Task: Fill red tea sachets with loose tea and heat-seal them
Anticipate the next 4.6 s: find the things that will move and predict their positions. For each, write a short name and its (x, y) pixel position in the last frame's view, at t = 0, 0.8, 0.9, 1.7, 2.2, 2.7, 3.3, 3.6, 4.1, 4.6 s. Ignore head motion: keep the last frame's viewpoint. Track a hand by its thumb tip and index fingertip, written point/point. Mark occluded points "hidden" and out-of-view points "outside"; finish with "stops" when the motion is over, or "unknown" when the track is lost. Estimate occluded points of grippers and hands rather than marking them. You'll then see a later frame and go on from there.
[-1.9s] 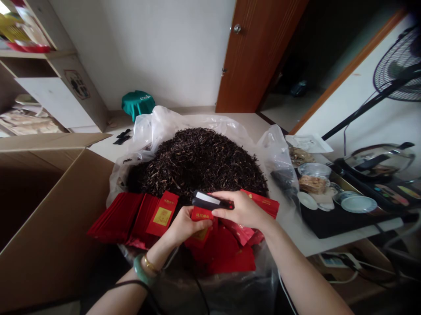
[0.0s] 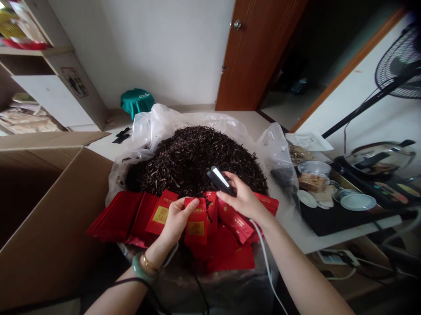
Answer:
black handheld heat sealer: (222, 182) (233, 181) (233, 183) (237, 192) stops
red tea sachet with gold label: (196, 221) (168, 212) (168, 213) (176, 223) hidden hidden hidden hidden hidden hidden
red tea sachet with gold label: hidden hidden hidden (207, 211) (208, 213) (200, 211) (200, 216) (200, 217) (197, 216) (206, 215)
left hand: (200, 200)/(198, 208) (172, 187)/(172, 186) (169, 187)/(168, 181) (180, 190)/(183, 187) (200, 206)/(200, 194) (199, 202)/(194, 213) (197, 203)/(198, 211) (199, 208)/(198, 217) (201, 203)/(200, 213) (201, 207)/(203, 211)
right hand: (216, 194)/(219, 174) (232, 190)/(233, 175) (232, 191)/(233, 177) (209, 230)/(204, 215) (212, 200)/(209, 204) (209, 196)/(201, 187) (207, 205)/(207, 214) (204, 204)/(210, 209) (204, 208)/(206, 218) (200, 222)/(203, 230)

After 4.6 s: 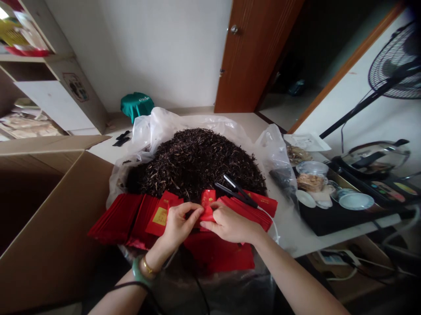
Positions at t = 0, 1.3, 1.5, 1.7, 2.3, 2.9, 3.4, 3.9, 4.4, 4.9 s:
red tea sachet with gold label: (205, 216) (202, 212) (202, 213) (203, 211) (197, 206) (194, 204) (192, 204) (192, 207) (191, 209) (191, 211)
left hand: (200, 207)/(202, 212) (201, 215)/(210, 210) (201, 214)/(206, 208) (199, 211)/(201, 208) (196, 208)/(196, 206) (194, 207)/(193, 202) (193, 204)/(189, 194) (193, 204)/(187, 191) (194, 205)/(189, 196) (194, 206)/(187, 200)
right hand: (200, 223)/(203, 231) (196, 206)/(181, 220) (197, 209)/(189, 222) (207, 181)/(200, 174) (200, 194)/(193, 180) (200, 187)/(193, 181) (196, 185)/(191, 176) (197, 198)/(185, 189) (202, 177)/(194, 175) (198, 188)/(193, 185)

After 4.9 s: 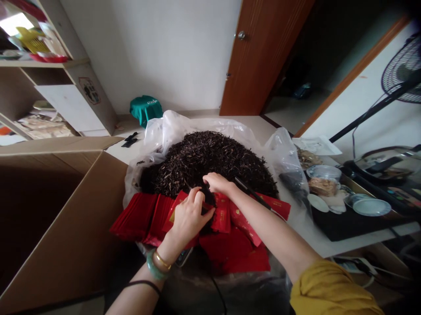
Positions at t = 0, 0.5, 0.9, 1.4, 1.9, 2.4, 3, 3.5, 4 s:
red tea sachet with gold label: (207, 211) (206, 210) (206, 210) (211, 206) (213, 208) (219, 200) (225, 208) (216, 213) (214, 216)
left hand: (209, 206)/(203, 201) (209, 205)/(202, 199) (209, 206)/(202, 200) (208, 204)/(205, 200) (209, 201)/(210, 205) (223, 214)/(211, 190) (233, 234)/(226, 212) (213, 201)/(215, 201) (219, 205)/(217, 206)
right hand: (210, 190)/(204, 186) (212, 189)/(204, 185) (213, 181)/(205, 178) (210, 208)/(212, 201) (217, 208)/(217, 207) (226, 198)/(231, 207) (233, 200)/(245, 209) (220, 205)/(221, 191) (216, 205)/(217, 200)

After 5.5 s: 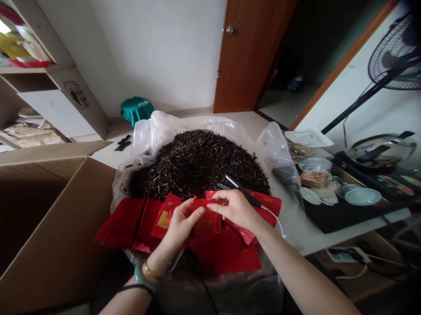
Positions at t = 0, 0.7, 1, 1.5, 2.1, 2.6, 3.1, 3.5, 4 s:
black handheld heat sealer: (241, 190) (241, 190) (241, 190) (241, 190) (233, 186) (232, 178) (210, 208) (209, 206) (211, 203)
red tea sachet with gold label: (205, 218) (203, 217) (205, 217) (205, 219) (201, 222) (200, 222) (205, 231) stops
left hand: (207, 209)/(206, 205) (215, 222)/(207, 206) (216, 225)/(208, 214) (218, 229)/(212, 219) (214, 220)/(209, 213) (213, 220)/(209, 211) (220, 232)/(216, 220) (219, 226)/(214, 221) (218, 226)/(214, 219)
right hand: (207, 204)/(208, 206) (205, 205)/(202, 202) (202, 214)/(198, 210) (202, 213)/(201, 212) (227, 192)/(227, 178) (230, 187)/(227, 173) (212, 217)/(205, 203) (211, 211)/(205, 201) (213, 212)/(207, 194)

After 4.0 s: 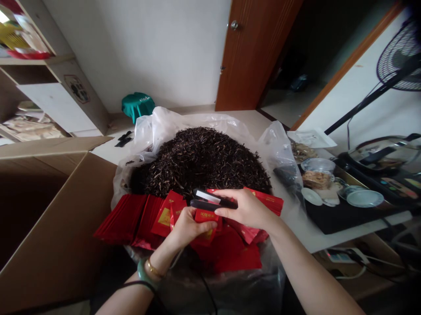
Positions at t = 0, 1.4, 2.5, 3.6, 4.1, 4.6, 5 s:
black handheld heat sealer: (214, 201) (216, 189) (220, 181) (236, 184) stops
red tea sachet with gold label: (206, 227) (200, 223) (193, 223) (195, 217) (172, 214) (159, 209) (160, 201)
left hand: (220, 224)/(216, 218) (209, 207)/(205, 206) (196, 197)/(192, 211) (195, 202)/(201, 211) (178, 188)/(180, 193) (157, 180)/(157, 192) (161, 181)/(159, 180)
right hand: (215, 211)/(209, 192) (219, 202)/(214, 179) (217, 199)/(216, 180) (203, 207)/(202, 212) (215, 205)/(212, 200) (215, 229)/(209, 209) (217, 222)/(214, 215)

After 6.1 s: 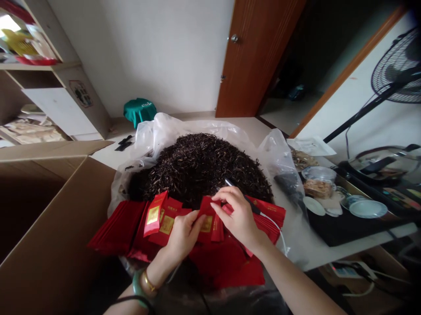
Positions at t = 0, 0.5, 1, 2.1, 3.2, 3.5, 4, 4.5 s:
left hand: (203, 215)/(197, 230) (204, 213)/(203, 227) (200, 213)/(202, 218) (209, 224)/(211, 204) (211, 229)/(219, 218) (209, 227)/(214, 222) (203, 221)/(204, 217) (201, 218)/(198, 214)
right hand: (214, 201)/(212, 200) (209, 210)/(215, 222) (206, 234)/(212, 234) (207, 221)/(215, 234) (214, 211)/(201, 226) (214, 213)/(201, 236) (200, 203)/(187, 190) (190, 203)/(187, 199)

